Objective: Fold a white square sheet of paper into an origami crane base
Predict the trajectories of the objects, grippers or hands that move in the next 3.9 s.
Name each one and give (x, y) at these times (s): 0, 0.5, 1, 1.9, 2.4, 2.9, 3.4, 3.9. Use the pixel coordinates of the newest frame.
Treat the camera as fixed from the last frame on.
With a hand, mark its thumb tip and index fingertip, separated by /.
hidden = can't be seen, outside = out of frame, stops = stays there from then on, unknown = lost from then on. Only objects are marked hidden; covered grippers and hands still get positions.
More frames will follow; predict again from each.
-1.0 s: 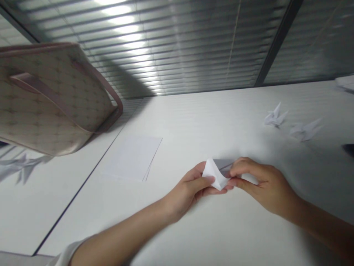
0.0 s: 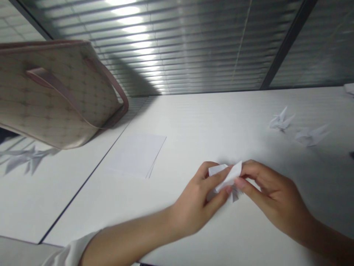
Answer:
folded white origami paper: (228, 179) (234, 186) (240, 210) (238, 212) (236, 211) (236, 217) stops
left hand: (229, 191)/(239, 171) (230, 195)/(247, 184) (244, 211)/(248, 223) (242, 198)/(244, 221) (240, 195)/(236, 221) (242, 202)/(212, 213) (238, 200)/(214, 215) (240, 203)/(212, 214)
right hand: (237, 181)/(236, 183) (244, 181)/(234, 178) (242, 180)/(240, 187) (236, 179)/(233, 186) (234, 181)/(231, 184) (234, 176)/(236, 190) (238, 170)/(234, 188) (233, 174)/(239, 191)

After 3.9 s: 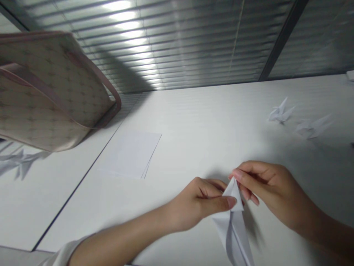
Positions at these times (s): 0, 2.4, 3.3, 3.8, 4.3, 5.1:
folded white origami paper: (233, 219) (227, 232) (227, 229) (228, 228) (228, 225) (230, 179)
left hand: (238, 203)/(209, 216) (242, 210)/(239, 237) (238, 206)/(215, 230) (238, 205)/(212, 231) (238, 203)/(214, 227) (232, 190)/(222, 162)
right hand: (231, 172)/(237, 190) (234, 188)/(239, 196) (237, 175)/(236, 189) (233, 182)/(240, 196) (229, 185)/(240, 199) (235, 171)/(235, 175)

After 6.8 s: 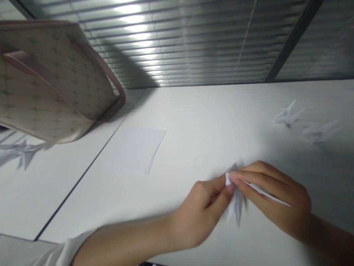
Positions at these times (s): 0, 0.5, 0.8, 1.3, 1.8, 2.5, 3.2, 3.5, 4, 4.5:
folded white origami paper: (235, 189) (235, 193) (235, 192) (236, 188) (237, 173) (232, 203) (231, 194) (234, 199) (232, 201) (231, 203)
left hand: (237, 187)/(252, 191) (242, 187)/(243, 198) (251, 200)/(243, 192) (251, 201)/(242, 193) (245, 198)/(232, 168) (224, 175)/(225, 178) (228, 179)/(227, 177) (228, 181)/(231, 178) (230, 180)/(230, 181) (231, 179)/(230, 188)
right hand: (239, 182)/(232, 180) (237, 185)/(227, 176) (239, 186)/(226, 175) (240, 184)/(229, 172) (247, 165)/(235, 153) (241, 176)/(232, 175) (234, 181)/(232, 181) (235, 182)/(234, 182) (233, 183)/(234, 186) (231, 184)/(232, 187)

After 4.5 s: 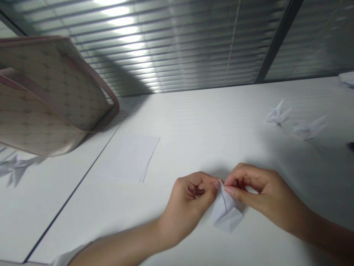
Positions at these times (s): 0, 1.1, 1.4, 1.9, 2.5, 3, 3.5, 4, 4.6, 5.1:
folded white origami paper: (226, 208) (226, 211) (228, 214) (227, 220) (234, 223) (229, 221) (226, 224) (226, 220) (225, 193) (225, 189)
left hand: (223, 184)/(224, 193) (224, 186)/(226, 192) (226, 189)/(232, 196) (229, 191)/(232, 201) (235, 207)/(238, 202) (232, 195)/(208, 183) (230, 200)/(208, 186) (230, 197)/(206, 184) (236, 196)/(224, 203) (237, 198)/(226, 202)
right hand: (225, 188)/(227, 191) (226, 188)/(227, 192) (225, 183)/(227, 186) (222, 191)/(226, 189) (225, 192)/(230, 189) (222, 189)/(222, 195) (222, 190)/(226, 201) (221, 189)/(224, 195) (234, 162)/(234, 178) (230, 166)/(239, 184)

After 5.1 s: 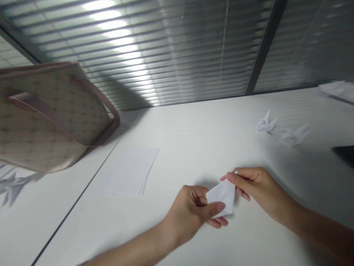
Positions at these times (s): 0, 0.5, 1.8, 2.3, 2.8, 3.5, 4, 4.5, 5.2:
folded white origami paper: (223, 197) (225, 188) (222, 186) (221, 183) (221, 175) (223, 176) (225, 179) (229, 190) (227, 191)
left hand: (233, 205)/(225, 211) (221, 229)/(232, 210) unknown
right hand: (226, 174)/(237, 192) (219, 172)/(223, 180) (227, 193)/(210, 173) (226, 187)/(210, 167) (228, 179)/(224, 167) (229, 179)/(229, 175) (234, 187)/(223, 187) (244, 196)/(224, 192) (247, 195)/(230, 190)

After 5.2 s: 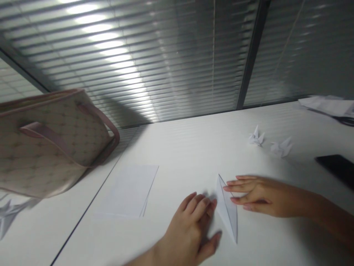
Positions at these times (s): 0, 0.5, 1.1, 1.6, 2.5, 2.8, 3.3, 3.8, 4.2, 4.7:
folded white origami paper: (227, 207) (226, 201) (222, 202) (223, 196) (222, 194) (222, 197) (223, 197) stops
left hand: (219, 237)/(219, 206) (218, 241)/(228, 211) (206, 202)/(215, 205) (212, 219)/(220, 195) (214, 224)/(221, 202) (212, 224)/(224, 195) (216, 233)/(226, 194) (212, 236)/(233, 210) (217, 243)/(235, 210) (219, 243)/(237, 210)
right hand: (246, 210)/(229, 205) (237, 195)/(226, 184) (229, 209)/(213, 193) (229, 195)/(214, 183) (232, 196)/(221, 197) (242, 209)/(222, 202) (234, 204)/(217, 190) (243, 213)/(225, 192) (238, 205)/(220, 196) (233, 200)/(218, 187)

